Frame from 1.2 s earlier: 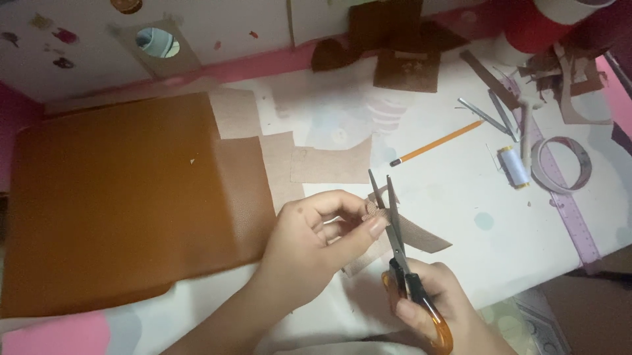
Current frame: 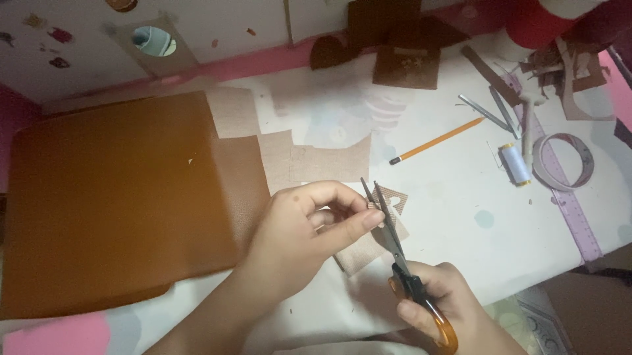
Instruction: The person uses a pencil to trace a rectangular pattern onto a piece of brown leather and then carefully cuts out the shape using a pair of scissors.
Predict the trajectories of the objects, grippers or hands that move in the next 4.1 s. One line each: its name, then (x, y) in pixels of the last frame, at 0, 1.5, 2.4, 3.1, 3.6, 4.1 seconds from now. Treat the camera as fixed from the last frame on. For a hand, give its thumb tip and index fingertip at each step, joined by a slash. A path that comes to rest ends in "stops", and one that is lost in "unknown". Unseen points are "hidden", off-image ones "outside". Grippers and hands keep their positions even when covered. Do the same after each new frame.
orange and black handled scissors: (403, 268) (406, 266) (406, 261) (407, 263) (407, 265) (463, 206)
small flower-shaped leather piece: (380, 207) (387, 214) (391, 215) (386, 217) (384, 215) (395, 201)
pointed leather offcut strip: (394, 200) (426, 209) (418, 190) (424, 199) (421, 207) hidden
left hand: (377, 216)/(370, 222) (381, 220)/(378, 222) (388, 219)/(381, 223) (381, 219)/(375, 222) (380, 214)/(377, 216) (387, 203)/(390, 202)
right hand: (397, 304)/(414, 310) (400, 300)/(411, 307) (396, 294)/(407, 303) (398, 297)/(413, 304) (399, 297)/(418, 306) (453, 234)/(467, 249)

